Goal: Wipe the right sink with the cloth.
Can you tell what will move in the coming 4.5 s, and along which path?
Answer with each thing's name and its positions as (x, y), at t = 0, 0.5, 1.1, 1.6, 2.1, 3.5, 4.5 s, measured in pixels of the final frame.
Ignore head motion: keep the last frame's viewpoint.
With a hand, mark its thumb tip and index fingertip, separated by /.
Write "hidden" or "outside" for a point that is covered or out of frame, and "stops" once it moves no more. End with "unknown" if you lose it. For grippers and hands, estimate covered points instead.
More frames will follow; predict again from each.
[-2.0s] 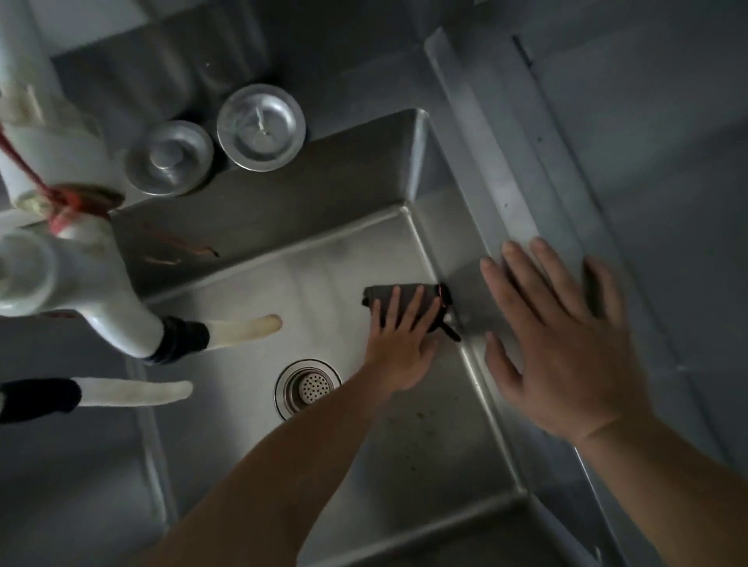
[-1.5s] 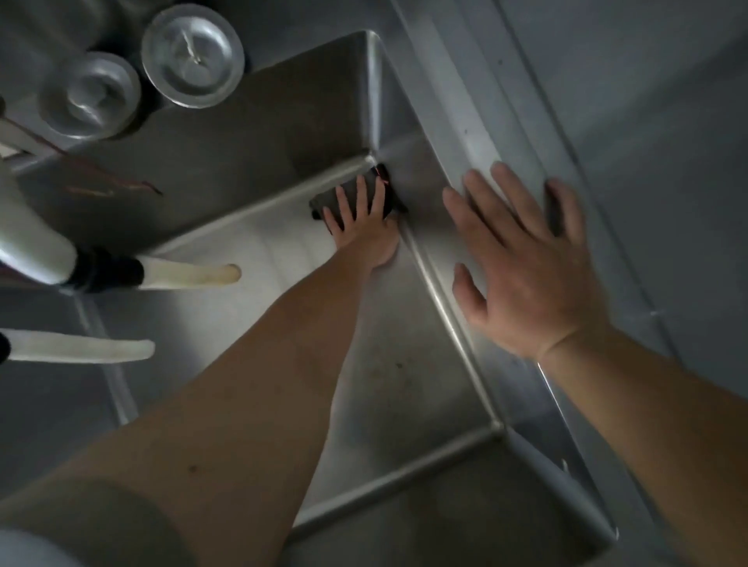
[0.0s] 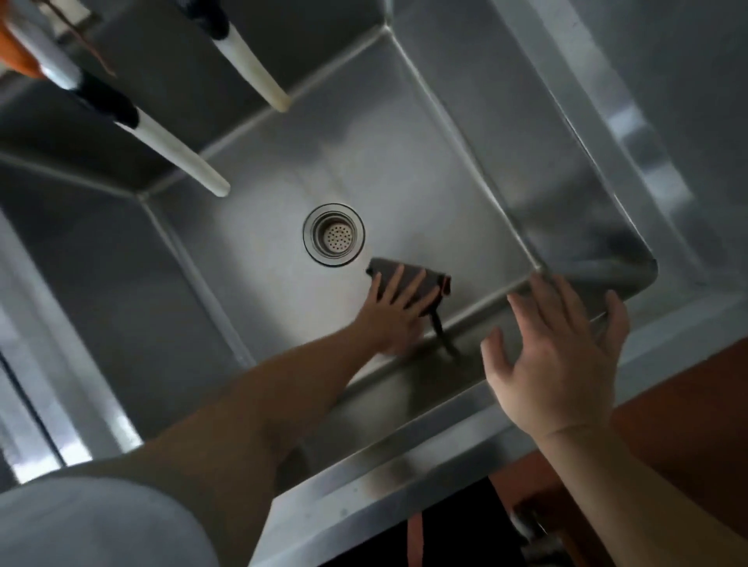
dark grey cloth with pink stripe: (409, 284) (378, 223) (381, 313) (482, 254) (347, 348) (309, 385) (201, 291)
left hand: (423, 317)/(431, 283) (397, 255)/(400, 220) (388, 353)/(398, 329) (489, 302)/(509, 267) (317, 380)/(362, 371) (210, 507)/(145, 496) (210, 513)/(146, 500)
right hand: (500, 326)/(520, 303) (504, 324)/(521, 303) (505, 324)/(517, 308) (506, 325)/(518, 304) (498, 325)/(519, 302) (329, 381)/(310, 391) (217, 312)/(209, 288)

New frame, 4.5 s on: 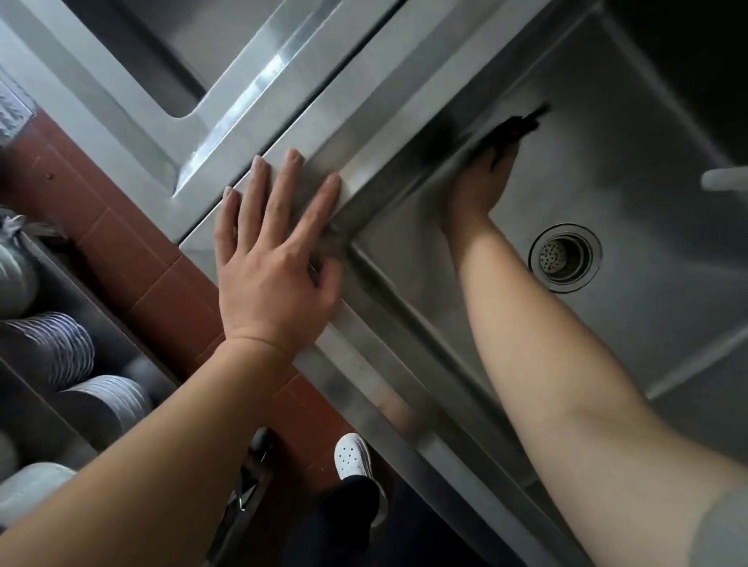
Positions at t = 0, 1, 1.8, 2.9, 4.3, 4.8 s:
dark grey cloth with pink stripe: (510, 133) (541, 169) (535, 156) (352, 346) outside hidden
left hand: (321, 251)/(326, 176) (327, 250)/(327, 174) (323, 251)/(326, 175) (317, 258)/(328, 190) (472, 551)/(488, 490) unknown
right hand: (487, 159)/(508, 139) (505, 199)/(519, 165) (509, 186)/(515, 150) (375, 383)/(348, 350) outside unknown

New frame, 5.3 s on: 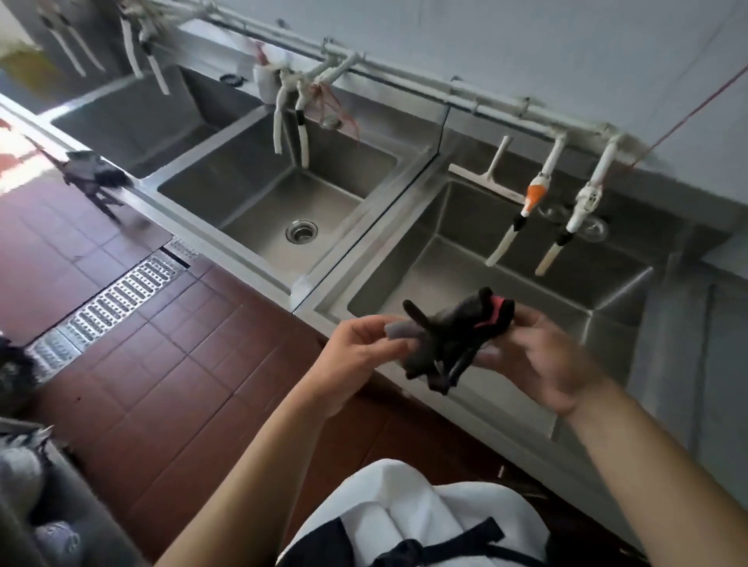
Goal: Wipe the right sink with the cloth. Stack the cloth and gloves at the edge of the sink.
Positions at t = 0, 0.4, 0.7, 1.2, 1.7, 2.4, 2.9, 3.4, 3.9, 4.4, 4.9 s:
dark grey cloth with pink stripe: (453, 339) (269, 307) (181, 265) (66, 213) (9, 161) outside (49, 138) (35, 125) stops
dark grey cloth with pale tag: (93, 175) (93, 175) (93, 175) (93, 175) (93, 175) (93, 175) (93, 175) (93, 175) (90, 168) (97, 172) (16, 97)
left hand: (422, 344)/(425, 335) (211, 289)/(213, 277) (129, 252)/(129, 237) (1, 190)/outside outside outside (11, 104)/(24, 105) (10, 109)/(26, 109) (49, 142)/(75, 143) (89, 166)/(116, 167) (16, 99)/(27, 89)
right hand: (485, 326)/(458, 314) (267, 286)/(257, 275) (188, 233)/(176, 225) (62, 170)/(53, 163) outside outside (41, 112)/(46, 109) (20, 141)/(34, 141) (90, 183)/(100, 189) (82, 182)/(83, 178) (46, 106)/(41, 97)

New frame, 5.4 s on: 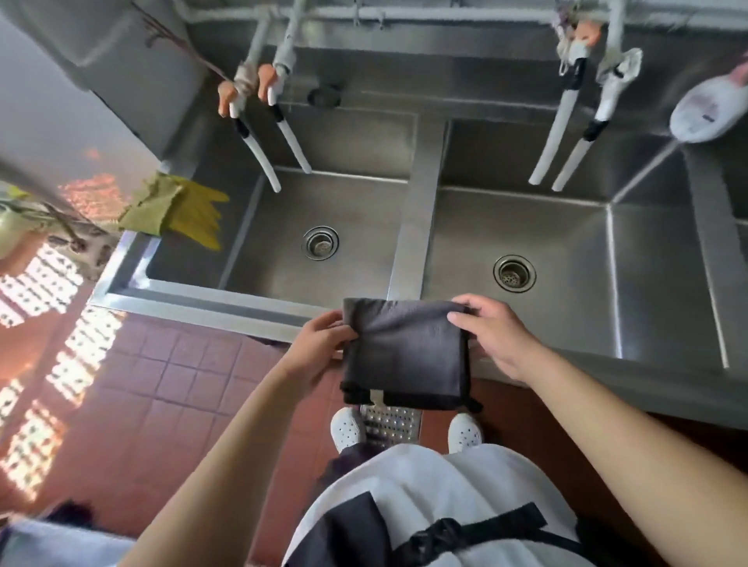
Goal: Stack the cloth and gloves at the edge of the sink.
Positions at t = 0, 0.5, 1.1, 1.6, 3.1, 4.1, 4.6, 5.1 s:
dark grey cloth with pale tag: (406, 353) (372, 336) (329, 321) stops
yellow rubber gloves with yellowish rag: (175, 209) (175, 209) (175, 209) (175, 209) (203, 225) (400, 323) (389, 331) (379, 326)
left hand: (352, 340)/(361, 324) (367, 364)/(367, 319) (161, 293)/(162, 279) (95, 219)/(110, 241) (121, 174)/(145, 153) (376, 308)/(372, 293) (354, 307)/(356, 298) (336, 340)/(346, 331)
right hand: (447, 319)/(443, 311) (387, 358)/(397, 318) (296, 274)/(296, 266) (160, 221)/(175, 203) (225, 265)/(219, 222) (411, 317)/(436, 303) (399, 321)/(405, 306) (381, 351)/(390, 337)

